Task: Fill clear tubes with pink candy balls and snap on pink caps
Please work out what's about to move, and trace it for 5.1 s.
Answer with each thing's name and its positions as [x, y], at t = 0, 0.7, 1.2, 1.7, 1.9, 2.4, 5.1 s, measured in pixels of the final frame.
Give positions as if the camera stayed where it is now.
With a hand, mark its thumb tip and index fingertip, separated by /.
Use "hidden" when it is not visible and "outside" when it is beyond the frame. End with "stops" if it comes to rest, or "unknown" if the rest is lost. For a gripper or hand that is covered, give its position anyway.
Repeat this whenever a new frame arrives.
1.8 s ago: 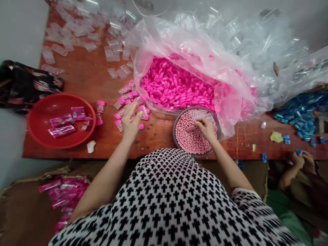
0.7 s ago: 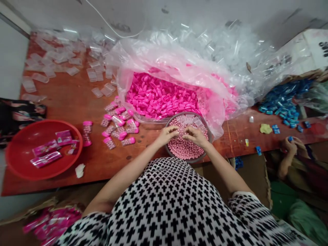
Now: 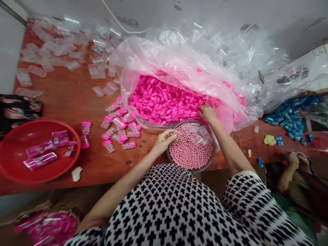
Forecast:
large clear plastic bag of pink caps: [173, 89] [173, 89] [173, 89] [173, 89] [173, 89] [173, 89] [182, 73]
clear plastic tube: [172, 135] [175, 136] [176, 146] [177, 148] [173, 145] [175, 153] hidden
pink tube cap: hidden [190, 131] [181, 144] [181, 147] [179, 143] [181, 151] hidden
left hand: [177, 136]/[177, 132] [180, 135]/[181, 130] [179, 146]/[181, 142] [181, 149]/[182, 147] [175, 146]/[177, 137] [175, 154]/[177, 149] [132, 68]/[128, 68]
right hand: [199, 111]/[199, 108] [192, 130]/[188, 123] [182, 148]/[176, 139] [182, 152]/[175, 143] [187, 151]/[180, 136] [185, 152]/[176, 152] [256, 66]/[255, 65]

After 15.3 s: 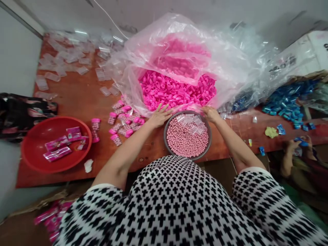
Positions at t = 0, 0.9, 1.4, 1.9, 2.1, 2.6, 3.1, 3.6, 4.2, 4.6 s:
clear plastic tube: hidden [198, 131] [193, 139] [196, 133] [185, 136] [175, 132] [181, 138] [183, 139] [173, 136] [172, 134]
right hand: [203, 112]/[200, 110] [200, 124]/[200, 122] [193, 143]/[189, 137] [196, 135]/[196, 128] [193, 134]/[192, 130] [193, 144]/[193, 145] [184, 141]/[185, 138] [185, 143]/[183, 141] [189, 115]/[185, 113] [186, 119]/[188, 116]

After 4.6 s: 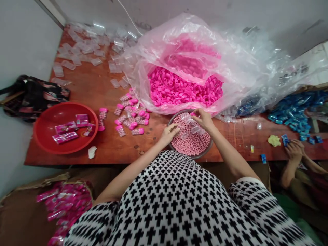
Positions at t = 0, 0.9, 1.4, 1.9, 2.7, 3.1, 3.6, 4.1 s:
clear plastic tube: [175, 129] [181, 132] [181, 132] [169, 128] hidden hidden hidden hidden
pink tube cap: [193, 114] [186, 130] [186, 130] [172, 125] hidden hidden hidden hidden
pink tube cap: hidden hidden hidden hidden [181, 95] [197, 115] [196, 110] [196, 110]
clear plastic tube: hidden hidden hidden hidden hidden hidden [190, 121] [188, 128]
left hand: [180, 129]/[180, 126] [181, 131]/[182, 127] [182, 131]/[184, 129] [170, 127]/[172, 124] [166, 116]/[166, 112] [179, 125]/[178, 122] [177, 131]/[177, 130] [186, 125]/[187, 125]
right hand: [191, 116]/[192, 114] [188, 136]/[186, 128] [190, 129]/[184, 130] [174, 123]/[171, 124] [181, 94]/[183, 96] [200, 110]/[201, 110] [193, 121]/[191, 116] [186, 131]/[185, 124]

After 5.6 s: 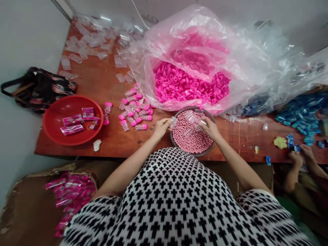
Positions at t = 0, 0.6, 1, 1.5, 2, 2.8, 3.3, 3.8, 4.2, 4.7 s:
clear plastic tube: [173, 123] [170, 124] [168, 129] [166, 125] [185, 136] [182, 130] [180, 126] [183, 125] [185, 128] [183, 128]
clear plastic tube: [189, 133] [187, 137] [191, 146] [189, 135] [194, 137] [200, 128] [201, 125] hidden hidden hidden
pink tube cap: hidden hidden hidden hidden hidden hidden [211, 105] [195, 121] [192, 127] [188, 127]
left hand: [174, 120]/[174, 121] [173, 123]/[173, 124] [173, 121]/[173, 124] [169, 123]/[170, 123] [189, 138]/[189, 136] [187, 135]/[189, 131] [185, 128]/[186, 124] [187, 121]/[185, 122] [188, 128]/[187, 125] [185, 129]/[188, 126]
right hand: [198, 124]/[200, 121] [187, 140]/[184, 136] [191, 147]/[193, 147] [187, 142]/[185, 141] [188, 140]/[190, 136] [202, 124]/[200, 122] [209, 108]/[208, 105] [195, 122]/[197, 120] [192, 130]/[190, 125] [190, 131]/[186, 125]

